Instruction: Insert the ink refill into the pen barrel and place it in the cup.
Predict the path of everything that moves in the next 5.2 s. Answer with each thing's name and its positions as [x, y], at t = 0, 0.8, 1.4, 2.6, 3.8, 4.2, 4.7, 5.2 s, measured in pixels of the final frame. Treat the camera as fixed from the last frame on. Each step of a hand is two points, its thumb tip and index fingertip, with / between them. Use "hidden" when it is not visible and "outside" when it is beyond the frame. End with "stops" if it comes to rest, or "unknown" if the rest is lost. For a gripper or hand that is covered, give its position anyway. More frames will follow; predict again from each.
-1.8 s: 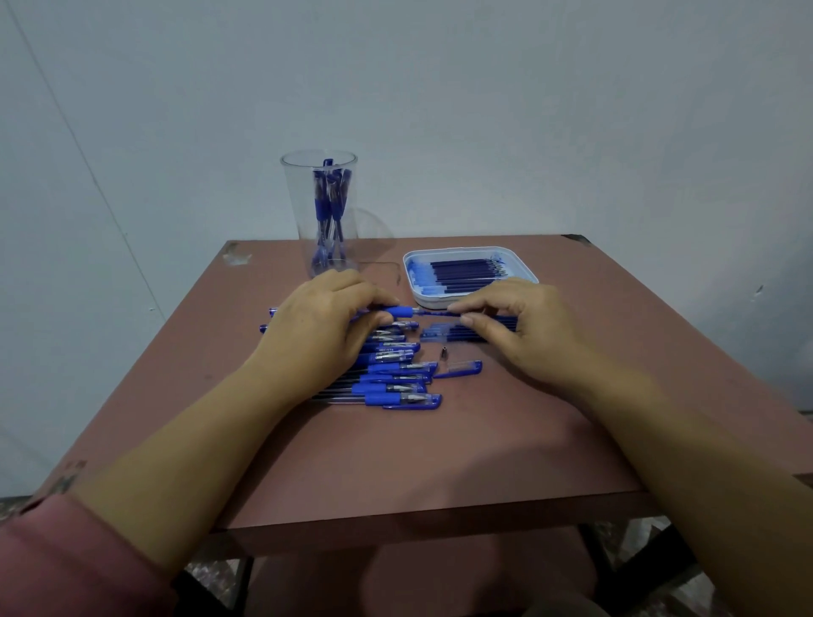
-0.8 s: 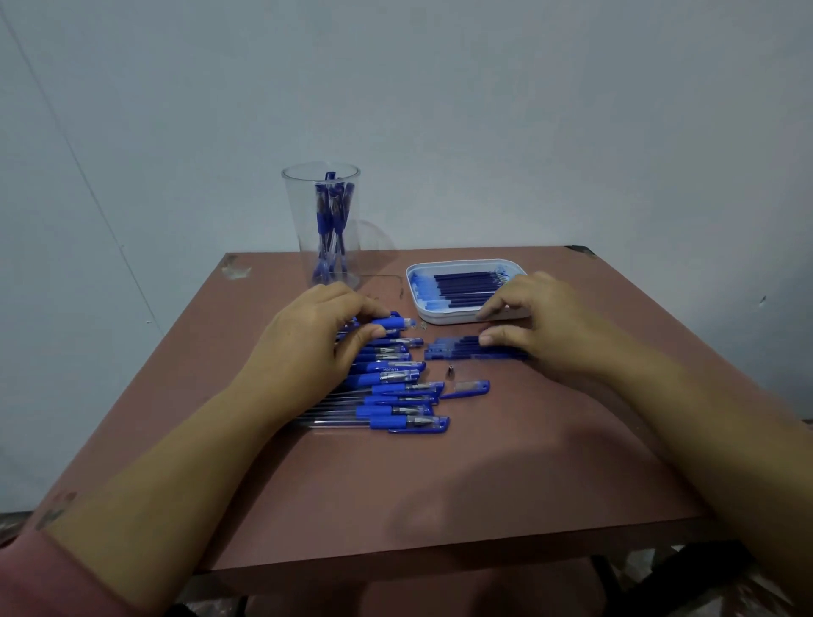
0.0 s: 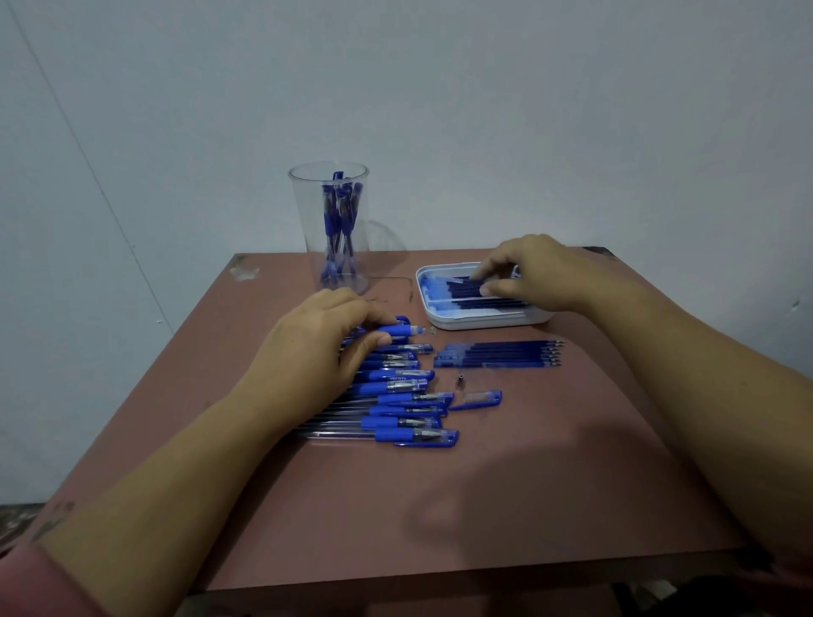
clear pen barrel with blue grip: [380, 331] [383, 334] [395, 351] [388, 339] [403, 346] stops
blue ink refill: [470, 284] [486, 336] [460, 353] hidden hidden hidden hidden hidden
small metal pen tip: [460, 382] [460, 382] [460, 382] [460, 374] [459, 344] stops
left hand: [388, 330]/[389, 319] [396, 338]/[400, 320] [412, 353]/[413, 337] [403, 343]/[407, 328] [423, 346]/[421, 333] stops
right hand: [482, 290]/[469, 281] [497, 341]/[480, 328] [471, 353]/[454, 335] [450, 380]/[448, 371] [452, 357]/[455, 322] [456, 351]/[456, 330] [456, 350]/[452, 314] [461, 343]/[463, 335]

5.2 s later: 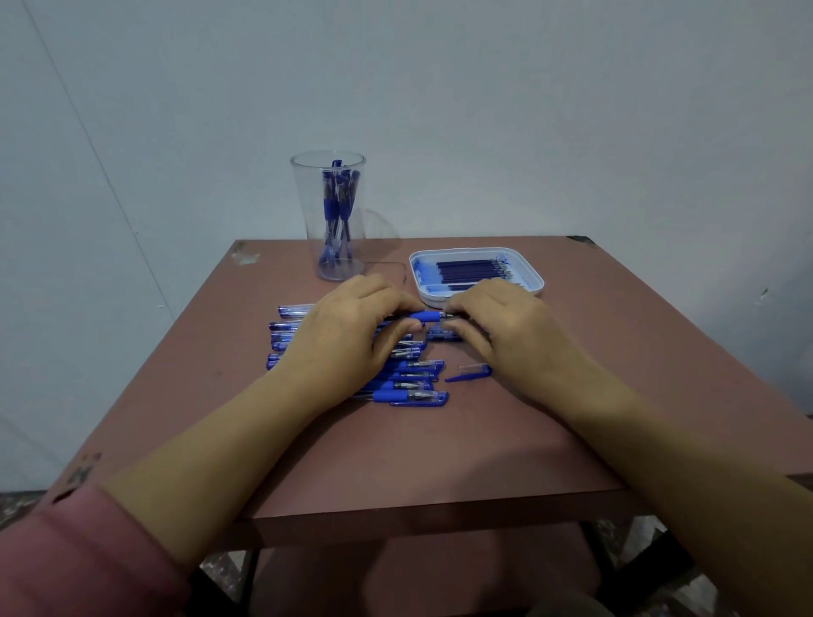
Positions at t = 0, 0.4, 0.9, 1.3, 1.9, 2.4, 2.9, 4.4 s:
clear pen barrel with blue grip: [399, 317] [401, 317] [384, 309] [393, 318] [390, 312] [396, 320] [393, 316] [330, 213]
small metal pen tip: [448, 315] [446, 316] [433, 305] [446, 317] [446, 310] [446, 318] hidden hidden
clear pen cap with blue clip: [471, 373] [471, 373] [477, 349] [468, 318] [477, 309] [463, 318] [455, 312] [329, 166]
left hand: [417, 316]/[414, 307] [416, 316]/[411, 308] [397, 305]/[398, 296] [413, 318]/[412, 306] [411, 311]/[411, 299] [414, 313]/[411, 306] [412, 310]/[407, 298] [377, 355]/[366, 308]
right hand: [451, 314]/[453, 308] [450, 317]/[448, 310] [468, 352]/[469, 346] [458, 324]/[456, 310] [469, 312]/[464, 307] [450, 320]/[442, 309] [442, 316]/[441, 310] [339, 184]/[339, 152]

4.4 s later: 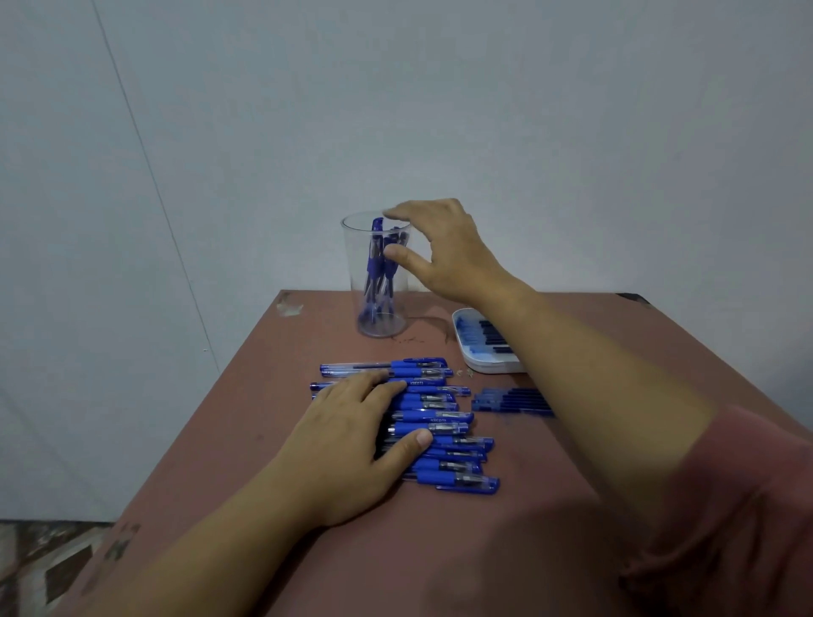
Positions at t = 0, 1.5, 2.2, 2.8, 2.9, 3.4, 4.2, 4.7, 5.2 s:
clear pen barrel with blue grip: hidden [452, 375] [448, 397] [450, 400] [449, 401] [414, 380] [425, 391] stops
clear pen cap with blue clip: hidden [510, 372] [494, 395] [500, 398] [500, 399] [509, 402] [514, 445] stops
small metal pen tip: hidden hidden [491, 395] [497, 399] [496, 399] [470, 380] [481, 394] stops
left hand: [424, 433]/[410, 372] [472, 389]/[475, 362] [452, 399]/[480, 373] [463, 399]/[487, 376] [465, 401]/[492, 377] [436, 387]/[445, 361] [448, 400]/[459, 379] stops
right hand: [388, 247]/[388, 215] [512, 368]/[504, 369] [500, 388]/[490, 383] [505, 389]/[502, 396] [504, 392]/[497, 396] [518, 401]/[512, 391] [489, 391]/[480, 385] [482, 404]/[478, 376] [483, 389]/[479, 382]

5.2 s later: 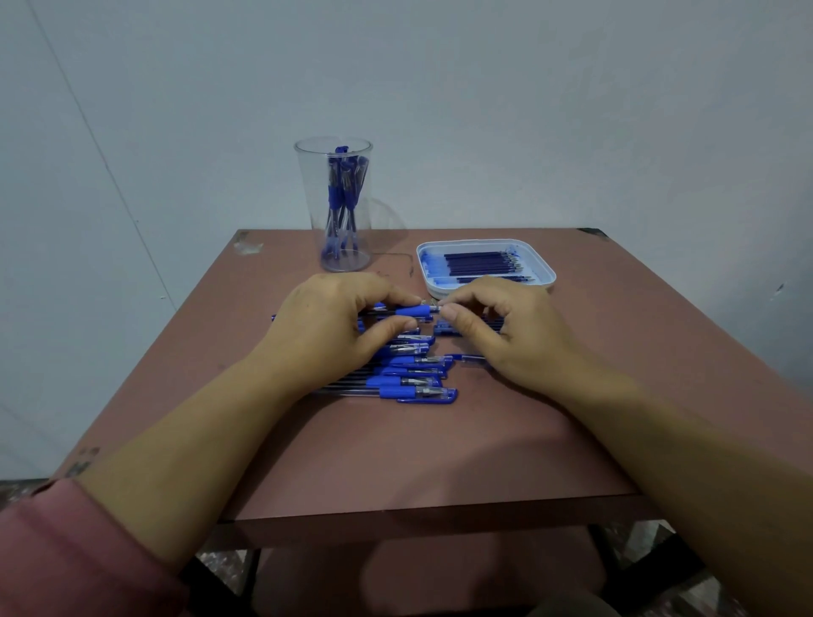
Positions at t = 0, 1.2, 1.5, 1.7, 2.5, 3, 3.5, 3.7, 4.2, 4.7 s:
small metal pen tip: [438, 308] [442, 313] [444, 312] [447, 308] [447, 315] [468, 334] [456, 349] stops
blue ink refill: hidden hidden hidden hidden hidden [430, 305] [438, 309] [438, 311] [440, 309] [453, 307]
left hand: [412, 319]/[421, 299] [414, 317]/[413, 304] [412, 316]/[412, 302] [414, 311]/[412, 299] [420, 317]/[415, 302] [397, 310]/[398, 294] [404, 313]/[405, 299] [411, 315]/[411, 302] [404, 315]/[404, 302] [403, 313]/[402, 301]
right hand: [442, 308]/[438, 303] [448, 319]/[442, 310] [452, 315]/[444, 302] [451, 319]/[446, 290] [452, 315]/[446, 289] [471, 328]/[457, 327] [472, 311]/[465, 303] [443, 317]/[430, 295] [455, 315]/[437, 295] [465, 307]/[447, 291]

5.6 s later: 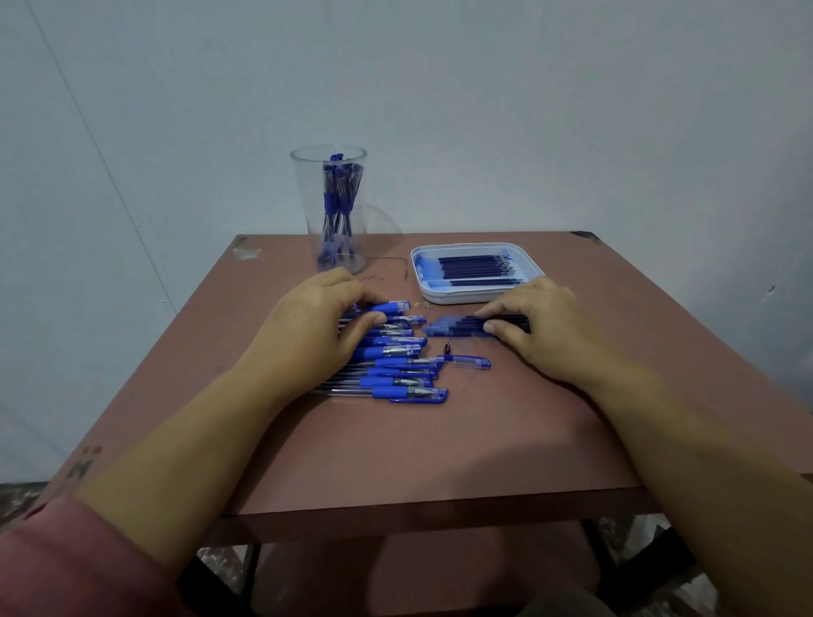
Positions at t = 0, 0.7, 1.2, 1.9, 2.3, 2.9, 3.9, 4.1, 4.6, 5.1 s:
small metal pen tip: [447, 350] [447, 350] [447, 350] [447, 350] [447, 350] [447, 350] [447, 350] [447, 350] [447, 350] [449, 320]
blue ink refill: hidden [469, 282] [469, 283] [474, 291] [463, 303] [460, 316] [446, 316] [439, 313] [433, 316] [431, 314]
left hand: [379, 311]/[383, 297] [374, 308]/[377, 296] [376, 309]/[379, 297] [379, 309]/[383, 297] [377, 310]/[380, 297] [375, 312]/[380, 298] [391, 320]/[397, 304] stops
right hand: [486, 320]/[473, 312] [480, 285]/[467, 274] [474, 283]/[464, 280] [479, 294]/[470, 287] [471, 308]/[462, 302] [463, 319]/[454, 311] [451, 318]/[439, 309] [455, 318]/[447, 297] [458, 323]/[438, 305] [451, 322]/[440, 318]

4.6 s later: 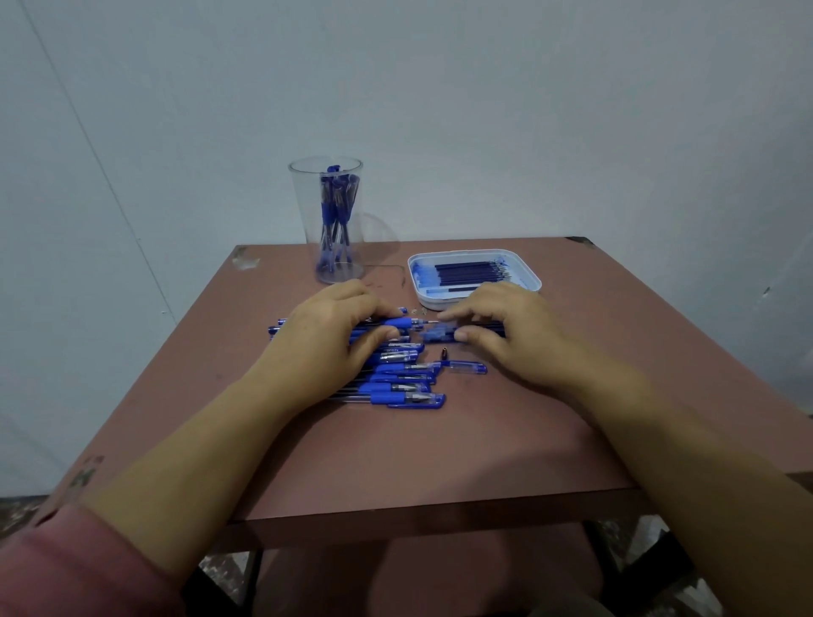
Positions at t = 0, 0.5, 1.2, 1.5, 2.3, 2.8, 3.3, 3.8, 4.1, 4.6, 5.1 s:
clear pen cap with blue clip: [467, 366] [467, 366] [467, 366] [467, 366] [467, 366] [467, 366] [467, 366] [467, 366] [467, 366] [449, 326] [436, 326]
small metal pen tip: [445, 356] [445, 326] [427, 322] [430, 323] [429, 324] [426, 325] [430, 326] [432, 324] [424, 316] [431, 325] hidden
right hand: [454, 328]/[434, 311] [447, 328]/[436, 324] [430, 330]/[426, 316] [426, 335]/[422, 303] [429, 330]/[430, 316] [425, 327]/[421, 308] [426, 331]/[431, 320] [435, 327]/[431, 322] [458, 373]/[460, 360] [443, 332]/[443, 322] [432, 327]/[427, 317]

